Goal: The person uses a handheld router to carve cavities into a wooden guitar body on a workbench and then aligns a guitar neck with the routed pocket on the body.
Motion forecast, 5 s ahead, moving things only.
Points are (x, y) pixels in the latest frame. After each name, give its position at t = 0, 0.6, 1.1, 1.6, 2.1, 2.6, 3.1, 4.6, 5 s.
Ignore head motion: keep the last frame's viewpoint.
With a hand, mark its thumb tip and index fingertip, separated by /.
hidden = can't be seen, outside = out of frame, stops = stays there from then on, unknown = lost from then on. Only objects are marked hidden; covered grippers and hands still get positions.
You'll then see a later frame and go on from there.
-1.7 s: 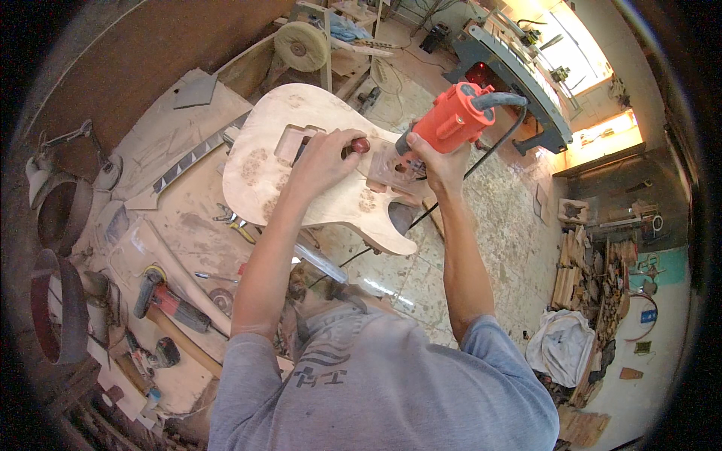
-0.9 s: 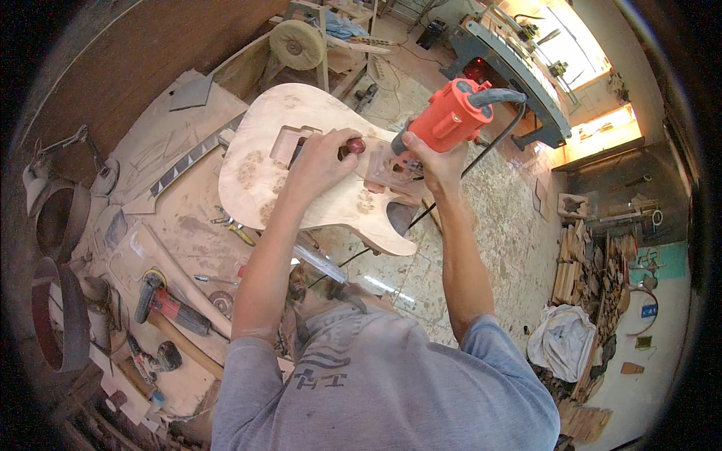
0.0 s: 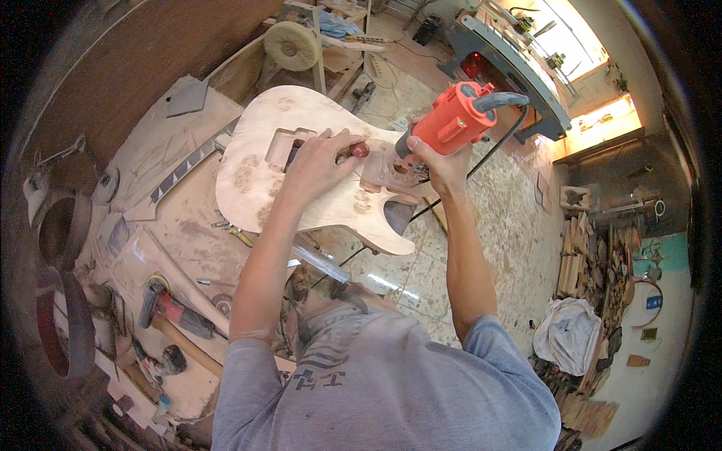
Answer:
orange handheld router: (441, 129) (454, 136) (461, 139) (462, 140) (454, 136) (458, 138) (462, 137) (423, 121) (429, 123)
left hand: (356, 160)/(359, 138) (369, 172)/(370, 143) (378, 177)/(376, 147) (382, 178)/(378, 148) (375, 175)/(372, 146) (379, 175)/(375, 149) (382, 176)/(375, 148) (347, 153)/(342, 134) (345, 152)/(340, 141)
right hand: (409, 140)/(431, 106) (423, 148)/(442, 118) (431, 153)/(452, 122) (432, 153)/(452, 122) (423, 150)/(440, 122) (428, 152)/(448, 121) (432, 154)/(449, 123) (391, 136)/(403, 123) (394, 134)/(413, 110)

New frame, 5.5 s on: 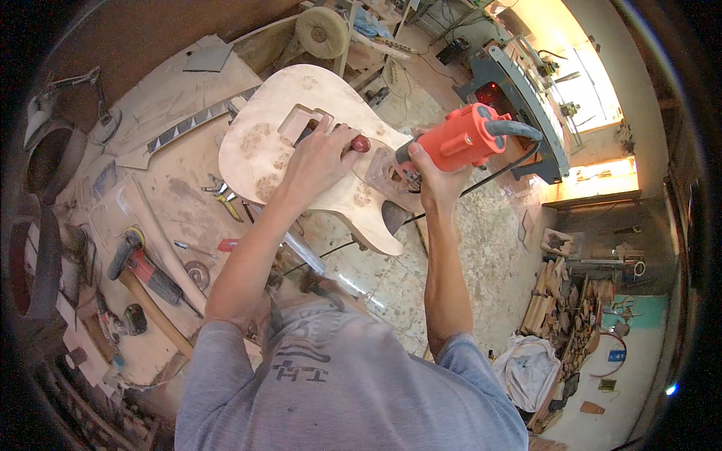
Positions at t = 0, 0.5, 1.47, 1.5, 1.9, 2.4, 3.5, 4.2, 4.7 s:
orange handheld router: (449, 144) (449, 152) (450, 137) (449, 137) (450, 133) (450, 143) (558, 236) (487, 395) outside
left hand: (353, 152)/(353, 137) (353, 159)/(351, 142) (357, 149)/(354, 137) (357, 148)/(354, 137) (360, 144)/(357, 132) (359, 152)/(353, 143) (596, 294)/(598, 262) (475, 401)/(491, 391) (404, 447)/(395, 444)
right hand: (410, 146)/(445, 121) (410, 155)/(443, 130) (414, 142)/(444, 120) (414, 142)/(443, 121) (415, 137)/(443, 117) (411, 147)/(445, 124) (522, 228)/(539, 211) (343, 386)/(350, 360) (296, 427)/(294, 415)

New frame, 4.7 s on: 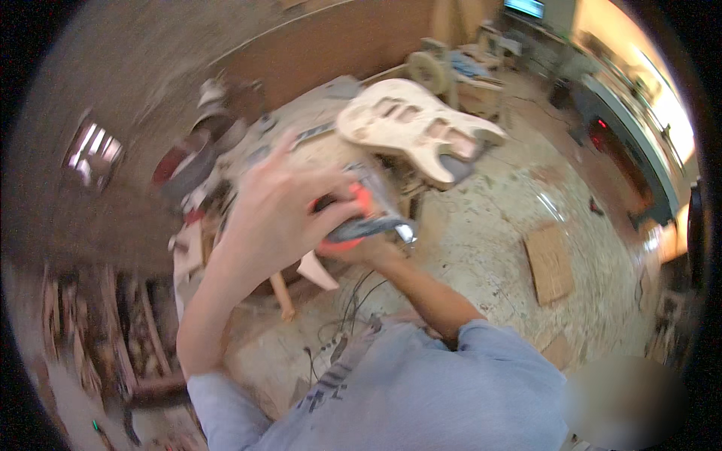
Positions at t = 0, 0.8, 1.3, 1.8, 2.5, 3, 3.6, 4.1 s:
orange handheld router: (347, 216) (296, 151) (328, 158) (329, 157) (325, 162) stops
wooden guitar neck with dark fretboard: (310, 265) (310, 265) (317, 247) (303, 242) (444, 134) (528, 198) (491, 199) (496, 194)
left hand: (355, 205)/(349, 197) (255, 188)/(255, 200) (329, 275)/(308, 273) (326, 291)/(313, 284) (385, 248)/(375, 232) (443, 146)/(443, 133) (429, 135)/(433, 132) (434, 134)/(436, 134)
right hand: (306, 237)/(309, 207) (288, 165)/(296, 155) (317, 164)/(324, 167) (320, 164)/(333, 167) (442, 141)/(438, 137) (541, 195)/(546, 172) (513, 197)/(508, 166) (514, 192)/(506, 163)

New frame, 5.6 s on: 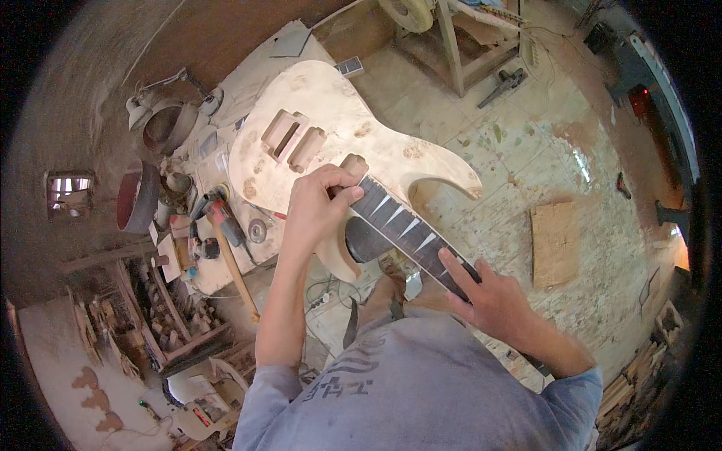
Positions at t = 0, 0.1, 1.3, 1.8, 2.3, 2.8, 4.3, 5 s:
left hand: (356, 194)/(354, 184) (355, 194)/(354, 186) (358, 204)/(359, 184) (382, 218)/(357, 189) (379, 216)/(357, 190) (375, 221)/(355, 184) stops
right hand: (450, 302)/(445, 255) (450, 303)/(445, 256) (454, 307)/(444, 259) (472, 309)/(471, 260) (475, 305)/(473, 257) (466, 298)/(461, 249) (463, 301)/(459, 252) (463, 305)/(458, 258)

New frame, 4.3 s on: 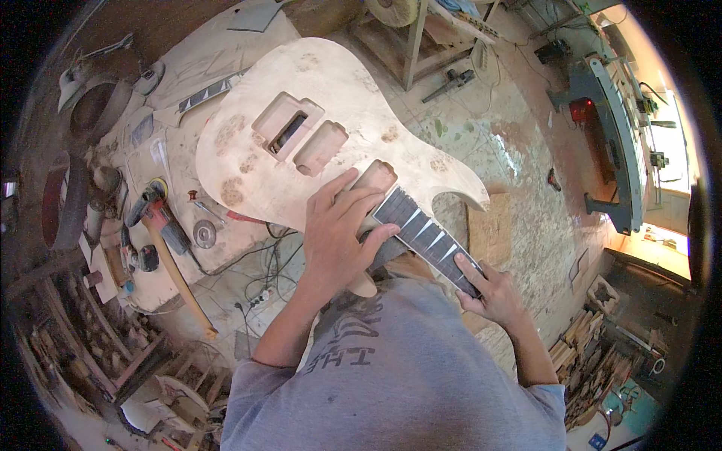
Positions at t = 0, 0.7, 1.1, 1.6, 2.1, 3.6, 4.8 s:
left hand: (392, 229)/(380, 198) (392, 231)/(380, 202) (389, 234)/(381, 200) (388, 233)/(374, 202) (389, 233)/(376, 199) (350, 167)/(340, 143) (355, 174)/(340, 146)

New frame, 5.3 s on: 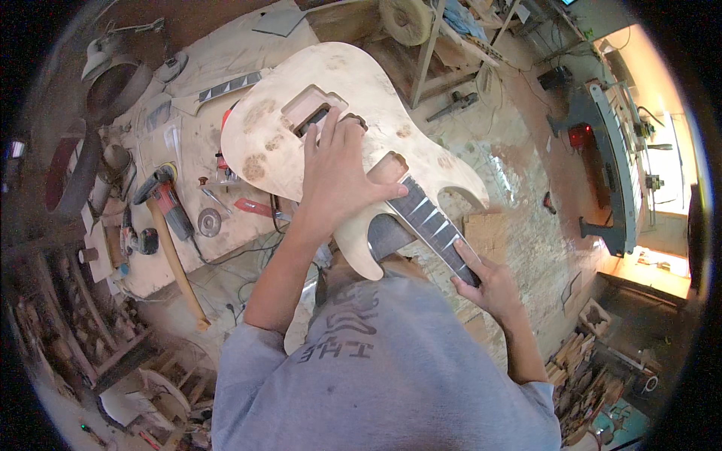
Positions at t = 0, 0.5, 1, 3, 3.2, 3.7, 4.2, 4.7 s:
wooden guitar neck with dark fretboard: (449, 246) (447, 247) (465, 261) (481, 296) (471, 309) (392, 311) (305, 307) (223, 289)
left hand: (397, 186)/(358, 128) (393, 187)/(354, 128) (400, 181)/(357, 126) (485, 257)/(477, 234) (468, 301)/(443, 260) (409, 308)/(380, 280) (326, 331)/(315, 324) (247, 304)/(241, 300)
right hand: (456, 283)/(458, 240) (440, 268)/(439, 221) (442, 216)/(446, 202) (488, 281)/(451, 262) (476, 295)/(437, 282) (427, 346)/(358, 331) (360, 322)/(340, 298) (454, 180)/(452, 126)

